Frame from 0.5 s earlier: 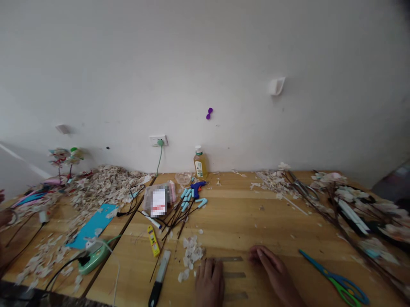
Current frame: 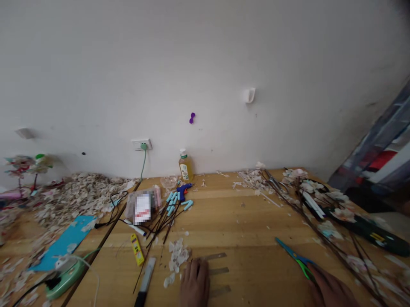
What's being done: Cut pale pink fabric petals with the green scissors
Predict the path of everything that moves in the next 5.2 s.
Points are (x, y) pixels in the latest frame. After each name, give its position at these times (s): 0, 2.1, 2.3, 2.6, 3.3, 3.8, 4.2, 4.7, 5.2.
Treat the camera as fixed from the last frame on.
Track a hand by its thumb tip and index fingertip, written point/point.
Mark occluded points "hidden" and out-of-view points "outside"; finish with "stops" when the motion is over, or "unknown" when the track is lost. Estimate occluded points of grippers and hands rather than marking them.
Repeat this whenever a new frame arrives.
green and blue scissors: (300, 260) (286, 245) (284, 244) (281, 244) (277, 240) (276, 239) (278, 237) (281, 240) (241, 244)
pale pink fabric petal: hidden hidden hidden hidden hidden (253, 172) (248, 172) (223, 221) (222, 230)
right hand: (310, 283)/(305, 268) (285, 253)/(288, 245) (287, 251)/(286, 243) (284, 251)/(280, 244) (278, 249)/(275, 242) (277, 248)/(273, 241) (282, 249)/(276, 239) (283, 253)/(287, 239) (246, 258)/(243, 241)

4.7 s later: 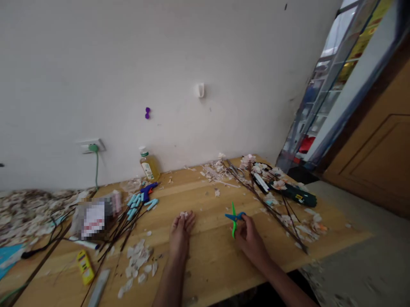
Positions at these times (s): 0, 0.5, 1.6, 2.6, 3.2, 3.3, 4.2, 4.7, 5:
green and blue scissors: (234, 218) (201, 231) (202, 233) (203, 232) stops
pale pink fabric petal: (184, 214) (183, 223) (190, 224) stops
left hand: (186, 214)/(186, 214) (185, 221)/(183, 221) (193, 224)/(193, 224) (194, 224)/(194, 223) (195, 225)/(196, 226) (195, 225)/(195, 226) (195, 225)/(195, 224) (194, 224)/(194, 222) (193, 224)/(192, 222)
right hand: (237, 230)/(241, 217) (207, 244)/(204, 229) (207, 244)/(205, 234) (207, 243)/(205, 233) (209, 242)/(206, 232) stops

